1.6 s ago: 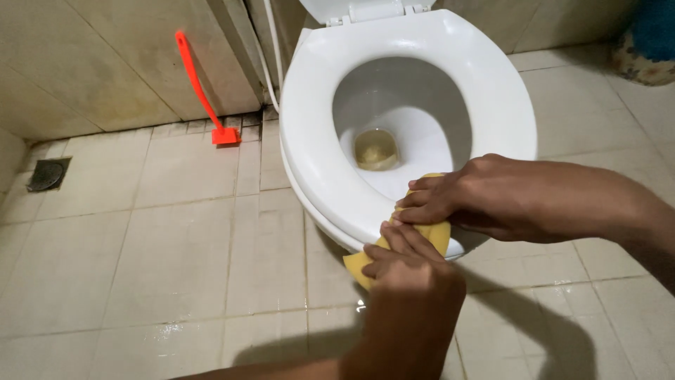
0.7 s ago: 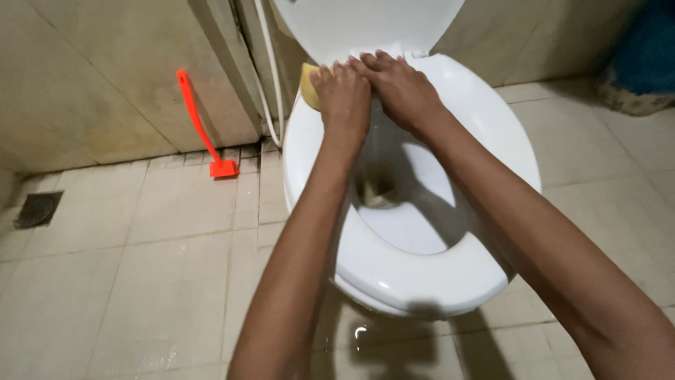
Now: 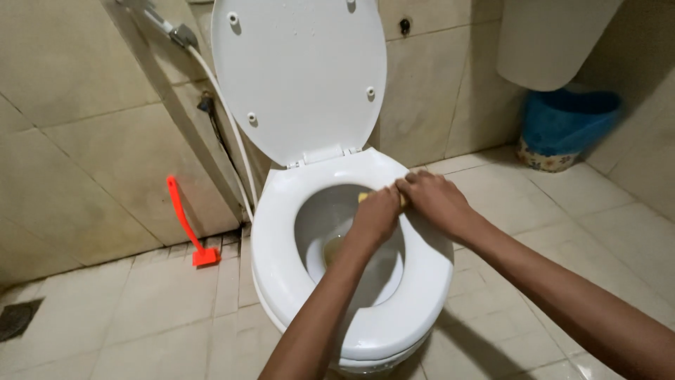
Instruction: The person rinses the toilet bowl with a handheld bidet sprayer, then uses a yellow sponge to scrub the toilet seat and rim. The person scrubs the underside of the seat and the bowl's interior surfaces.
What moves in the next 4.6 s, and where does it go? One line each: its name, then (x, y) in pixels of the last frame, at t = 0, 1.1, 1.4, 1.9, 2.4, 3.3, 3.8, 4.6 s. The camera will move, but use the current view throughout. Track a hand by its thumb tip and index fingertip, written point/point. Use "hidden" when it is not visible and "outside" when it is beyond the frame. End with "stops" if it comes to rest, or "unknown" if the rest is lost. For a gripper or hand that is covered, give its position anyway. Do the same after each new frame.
yellow sponge: (388, 197) (397, 193) (410, 249) (394, 183) (415, 239) (421, 230) (410, 191) (416, 276)
left hand: (389, 206)/(390, 197) (399, 204)/(398, 180) (407, 266)/(411, 251) (402, 191)/(397, 167) (428, 265)/(424, 236) (435, 250)/(430, 237) (421, 205)/(419, 183) (403, 293)/(428, 269)
right hand: (410, 197)/(399, 186) (429, 198)/(406, 178) (441, 267)/(420, 229) (417, 188)/(404, 164) (447, 273)/(433, 230) (444, 254)/(435, 220) (440, 208)/(427, 179) (433, 315)/(437, 266)

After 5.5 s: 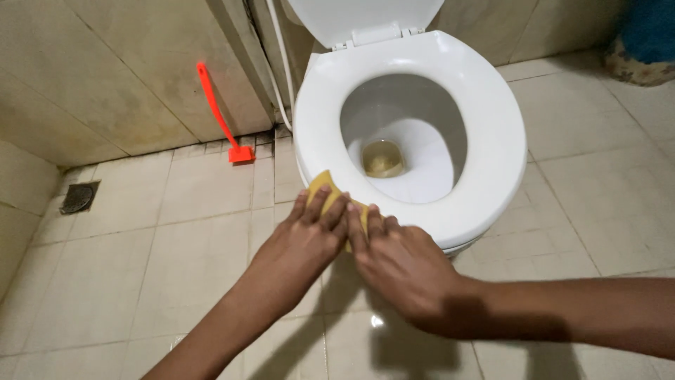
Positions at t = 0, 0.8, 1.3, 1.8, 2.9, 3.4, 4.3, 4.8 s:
yellow sponge: (337, 205) (313, 73) (411, 39) (344, 60) (457, 76) (427, 64) (446, 49) (428, 50)
left hand: (318, 243)/(344, 205) (326, 77)/(314, 59) (420, 60)/(417, 28) (344, 91)/(349, 62) (456, 95)/(455, 83) (435, 87)/(425, 52) (440, 75)/(446, 38) (431, 68)/(435, 40)
right hand: (388, 253)/(360, 201) (343, 83)/(319, 53) (439, 52)/(427, 21) (375, 76)/(347, 44) (483, 97)/(465, 61) (453, 68)/(438, 36) (470, 70)/(461, 31) (469, 64)/(444, 29)

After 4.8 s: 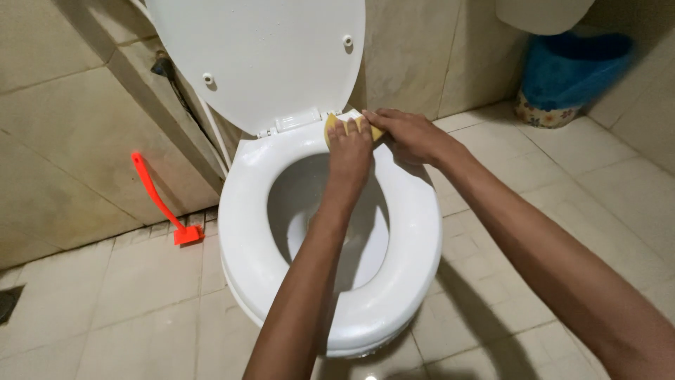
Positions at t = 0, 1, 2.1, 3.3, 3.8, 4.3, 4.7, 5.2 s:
yellow sponge: (354, 128) (363, 119) (381, 141) (400, 190) (365, 126) (397, 174) (402, 177) (378, 126)
left hand: (361, 141)/(360, 117) (375, 136)/(371, 106) (392, 161)/(389, 128) (419, 226)/(417, 189) (381, 147)/(378, 115) (419, 202)/(416, 185) (422, 210)/(420, 178) (393, 150)/(391, 122)
right hand: (392, 137)/(364, 110) (397, 130)/(375, 103) (413, 153)/(396, 125) (444, 211)/(424, 179) (397, 140)/(383, 111) (436, 197)/(424, 162) (450, 203)/(434, 170) (415, 142)/(401, 121)

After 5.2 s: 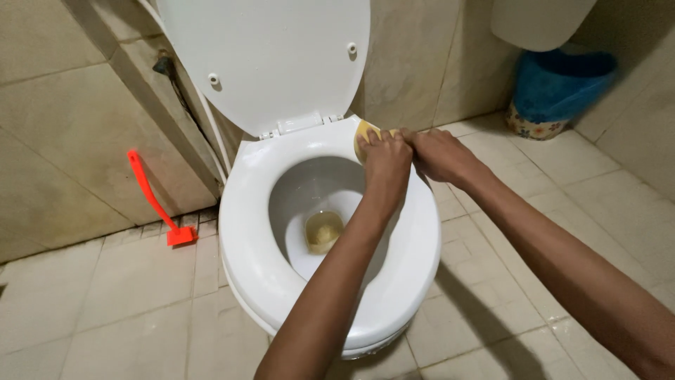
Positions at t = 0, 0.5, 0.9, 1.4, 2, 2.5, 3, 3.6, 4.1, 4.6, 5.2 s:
yellow sponge: (380, 134) (409, 219) (400, 192) (363, 123) (264, 151) (345, 135) (344, 131) (247, 161) (346, 130) (290, 136) (282, 152)
left hand: (393, 158)/(392, 131) (427, 261)/(429, 223) (422, 229)/(420, 194) (356, 150)/(358, 121) (273, 178)/(260, 145) (352, 164)/(353, 134) (340, 156)/(340, 130) (265, 175)/(247, 146) (360, 143)/(352, 116) (290, 165)/(290, 136) (296, 168)/(288, 140)
right hand: (416, 152)/(403, 131) (456, 270)/(447, 225) (442, 217)/(435, 195) (369, 150)/(363, 113) (290, 168)/(264, 142) (365, 148)/(349, 124) (363, 150)/(344, 122) (273, 170)/(251, 146) (371, 142)/(357, 115) (319, 157)/(292, 129) (318, 164)/(290, 141)

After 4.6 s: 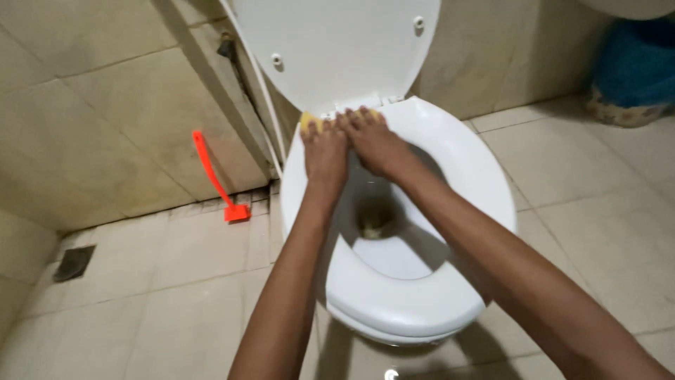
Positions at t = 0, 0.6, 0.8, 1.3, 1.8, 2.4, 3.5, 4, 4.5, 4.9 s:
yellow sponge: (337, 120) (329, 136) (381, 124) (389, 115) (283, 166) (322, 261) (284, 210) (351, 291) (285, 167) (294, 150)
left hand: (336, 150)/(337, 120) (341, 153)/(335, 125) (394, 149)/(392, 119) (387, 145)/(388, 114) (294, 178)/(296, 155) (337, 302)/(333, 250) (315, 230)/(306, 216) (364, 332)/(357, 275) (304, 184)/(294, 156) (301, 170)/(298, 150)
right hand: (366, 142)/(340, 114) (364, 149)/(337, 125) (407, 133)/(388, 110) (416, 134)/(392, 106) (316, 179)/(292, 153) (376, 284)/(330, 240) (325, 224)/(291, 197) (388, 302)/(344, 273) (313, 176)/(287, 151) (313, 164)/(296, 140)

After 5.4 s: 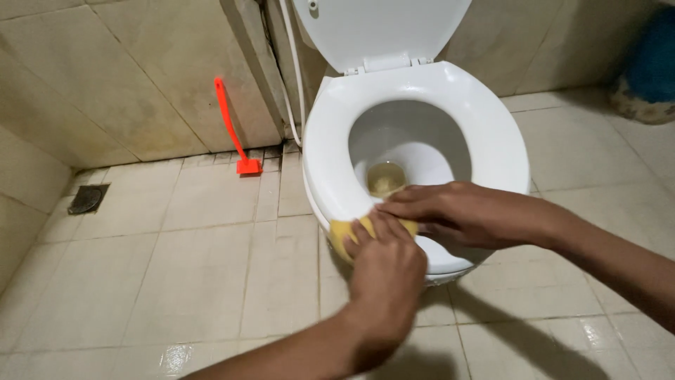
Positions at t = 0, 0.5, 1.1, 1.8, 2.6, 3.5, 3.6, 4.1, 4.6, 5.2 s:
yellow sponge: (369, 228) (364, 234) (338, 88) (454, 82) (361, 95) (468, 197) (469, 193) (462, 109) (467, 207) (356, 248)
left hand: (393, 256)/(385, 208) (385, 264)/(385, 216) (353, 104)/(350, 78) (457, 97)/(467, 72) (359, 115)/(362, 84) (479, 240)/(496, 197) (479, 231)/(494, 192) (469, 130)/(472, 107) (459, 230)/(492, 194) (322, 277)/(354, 257)
right hand: (410, 233)/(369, 206) (409, 243)/(366, 219) (379, 97)/(350, 71) (481, 88)/(471, 66) (405, 106)/(371, 77) (534, 247)/(503, 180) (533, 234)/(506, 170) (500, 131)/(491, 94) (502, 253)/(500, 189) (378, 307)/(358, 246)

